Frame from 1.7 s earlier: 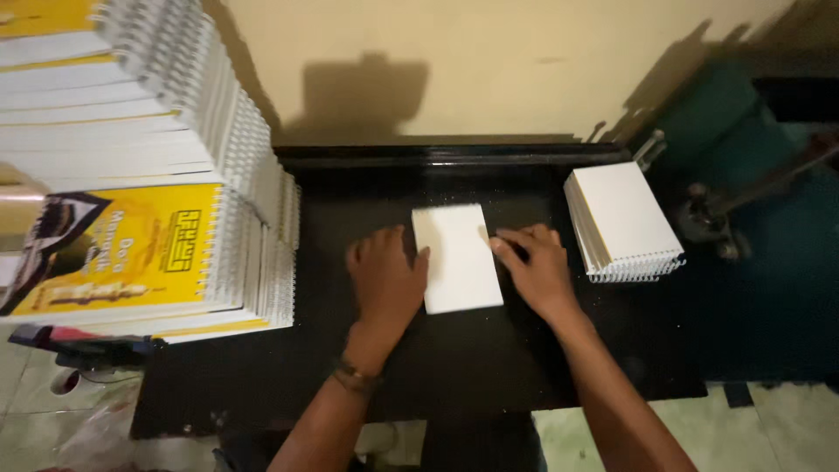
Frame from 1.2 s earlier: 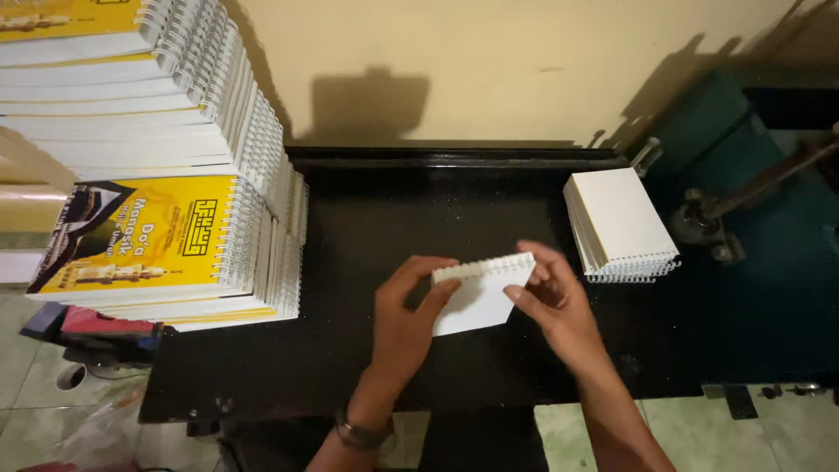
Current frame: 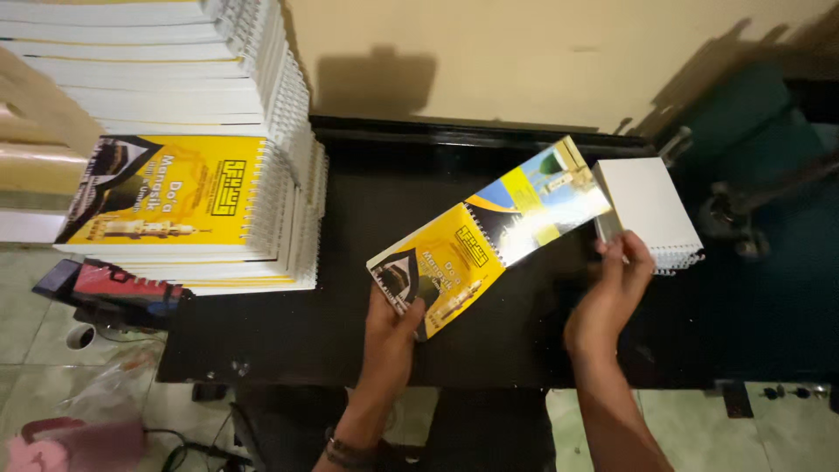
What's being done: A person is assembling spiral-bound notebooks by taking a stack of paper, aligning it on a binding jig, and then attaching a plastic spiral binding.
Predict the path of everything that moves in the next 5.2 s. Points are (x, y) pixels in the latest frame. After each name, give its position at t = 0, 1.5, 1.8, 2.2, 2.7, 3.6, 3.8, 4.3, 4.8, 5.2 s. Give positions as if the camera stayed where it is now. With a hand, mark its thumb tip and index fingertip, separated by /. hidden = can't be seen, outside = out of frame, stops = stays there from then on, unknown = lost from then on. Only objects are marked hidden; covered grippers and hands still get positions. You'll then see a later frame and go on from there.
spiral notebook with yellow cover: (437, 271) (468, 283) (338, 237) (122, 171) (130, 182) (143, 175) stops
spiral notebook with yellow cover: (650, 206) (650, 206) (650, 206) (650, 206) (650, 206) (650, 206) (650, 206) (650, 206) (668, 212) (487, 309)
left hand: (423, 302)/(406, 265) (410, 308)/(407, 267) (241, 280)/(224, 232) (25, 192)/(15, 154) (47, 246)/(23, 208) (189, 326)/(195, 318) (366, 315)/(378, 296) (401, 315)/(409, 295) (401, 310)/(413, 292) (490, 294)/(486, 265)
right hand: (605, 247)/(603, 230) (510, 288)/(504, 272) (434, 249)/(439, 185) (202, 180)/(244, 131) (196, 184)/(247, 144) (420, 254)/(416, 227) (610, 245)/(609, 227) (661, 272)/(664, 262) (742, 205)/(738, 191) (500, 293)/(500, 280)

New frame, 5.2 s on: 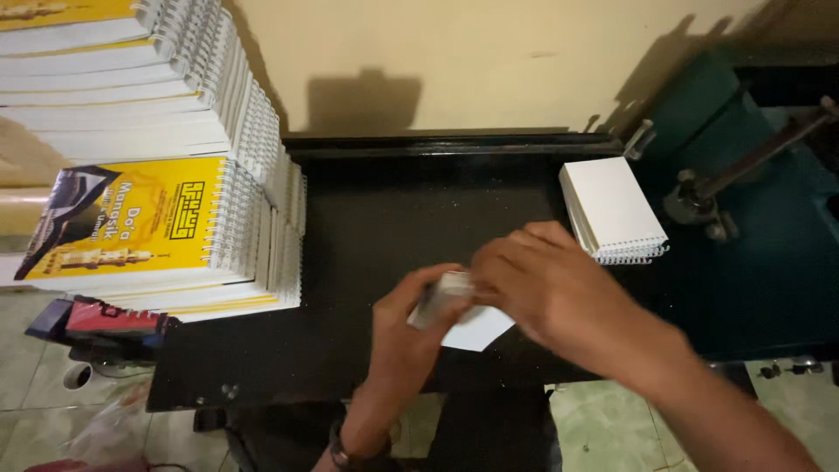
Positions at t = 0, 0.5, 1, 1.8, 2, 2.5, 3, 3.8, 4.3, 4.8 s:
spiral notebook with yellow cover: (465, 315) (451, 322) (456, 309) (462, 315) (467, 312) (469, 333) (465, 297) stops
left hand: (466, 300)/(460, 273) (446, 310)/(448, 283) (455, 305)/(458, 282) (458, 309)/(461, 274) (452, 304)/(461, 288) (459, 317)/(467, 303) (456, 281)/(468, 271) (469, 291)/(477, 270) (440, 279)/(446, 274) (442, 284)/(447, 278)
right hand: (473, 298)/(472, 286) (476, 301)/(456, 283) (482, 299)/(463, 275) (491, 305)/(477, 280) (509, 305)/(491, 277) (511, 308)/(498, 292) (503, 287)/(496, 264) (501, 293)/(493, 263) (480, 288)/(475, 258) (480, 287)/(475, 261)

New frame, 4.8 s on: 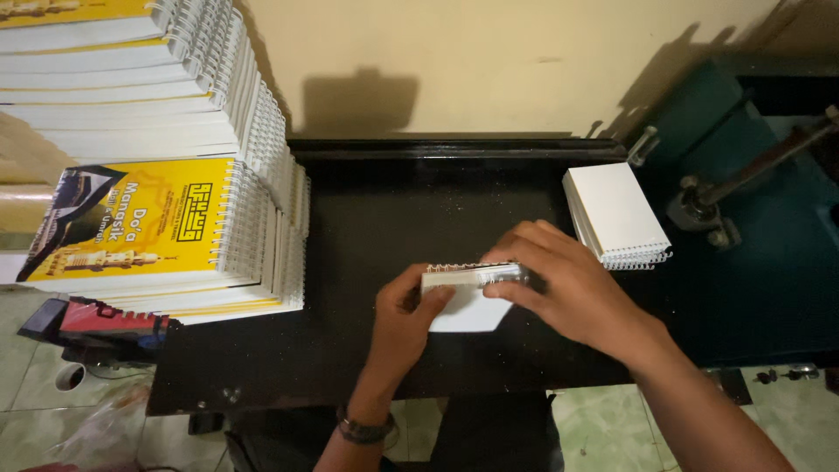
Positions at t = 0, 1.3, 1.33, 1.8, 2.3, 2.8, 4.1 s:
spiral notebook with yellow cover: (471, 298) (463, 267) (462, 267) (458, 267) (457, 205) stops
left hand: (449, 288)/(453, 283) (443, 305)/(420, 265) (439, 302)/(414, 262) (450, 318)/(406, 265) (457, 251)/(424, 197) (456, 239)/(421, 186) (456, 239)/(423, 192)
right hand: (489, 291)/(483, 265) (482, 216)/(482, 203) (487, 218)/(489, 201) (488, 300)/(504, 267) (468, 255)/(489, 207) (468, 245)/(490, 202) (473, 245)/(493, 202)

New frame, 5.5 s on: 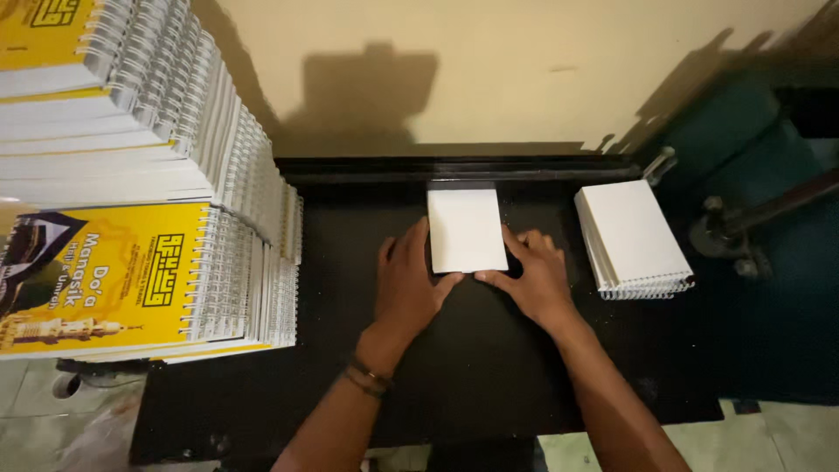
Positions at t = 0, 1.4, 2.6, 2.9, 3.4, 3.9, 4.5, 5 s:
spiral notebook with yellow cover: (467, 229) (467, 274) (429, 224) (463, 247) (467, 256) (465, 258) (470, 252) (439, 382)
left hand: (461, 273)/(425, 219) (443, 264)/(440, 237) (411, 249)/(401, 219) (419, 267)/(414, 226) (446, 267)/(400, 213) (440, 264)/(423, 248) (426, 275)/(419, 252) (440, 373)/(422, 313)
right hand: (479, 273)/(499, 223) (497, 269)/(498, 246) (583, 227)/(590, 213) (512, 259)/(523, 223) (505, 267)/(511, 245) (507, 259)/(507, 245) (494, 264)/(500, 242) (462, 368)/(438, 343)

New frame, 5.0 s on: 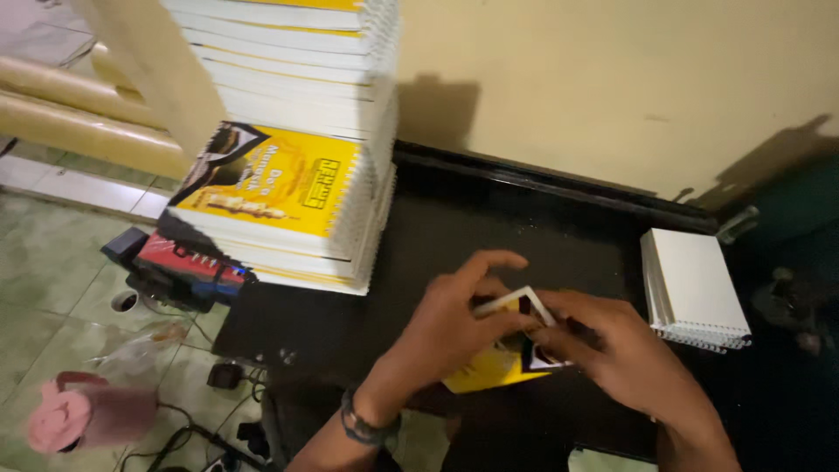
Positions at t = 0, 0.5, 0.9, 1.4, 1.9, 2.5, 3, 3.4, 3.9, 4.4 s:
spiral notebook with yellow cover: (509, 344) (473, 362) (413, 363) (278, 153) (270, 173) (268, 167) (260, 169) stops
left hand: (530, 319)/(523, 268) (424, 408)/(422, 377) (331, 397)/(323, 366) (157, 158)/(155, 133) (130, 206)/(137, 178) (191, 215)/(148, 184) (201, 208)/(147, 165) (212, 211)/(153, 171) (200, 259)/(144, 233) (456, 338)/(465, 320)
right hand: (539, 330)/(519, 308) (529, 340)/(516, 314) (495, 359)/(480, 325) (362, 173)/(373, 153) (336, 182)/(352, 162) (334, 184)/(350, 161) (321, 199)/(331, 159) (293, 232)/(301, 172) (446, 270)/(450, 236) (711, 344)/(713, 332)

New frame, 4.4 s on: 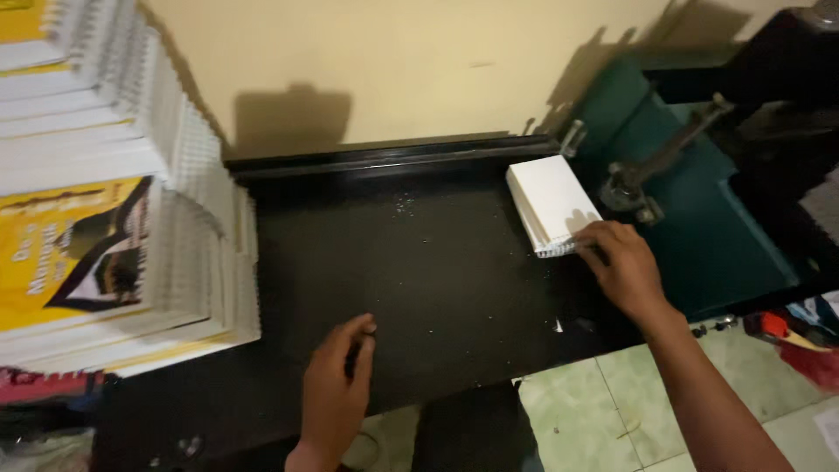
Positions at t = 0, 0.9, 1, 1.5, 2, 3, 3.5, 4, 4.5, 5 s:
spiral notebook with white outer page: (556, 199) (480, 294) (457, 303) (449, 317) (451, 319) (459, 316) (441, 269) (427, 268) (424, 265) (424, 241)
left hand: (365, 344)/(369, 321) (466, 322)/(452, 272) (469, 318)/(455, 274) (439, 316)/(434, 296) (443, 319)/(443, 302) (457, 316)/(462, 293) (419, 305)/(398, 274) (412, 302)/(383, 275) (408, 304)/(368, 273) (416, 285)/(392, 238)
right hand: (580, 250)/(578, 240) (527, 299)/(513, 283) (499, 304)/(485, 288) (482, 313)/(464, 281) (487, 312)/(467, 291) (483, 313)/(468, 282) (447, 215)/(440, 210) (456, 278)/(460, 262) (460, 298)/(479, 263) (449, 286)/(459, 239)

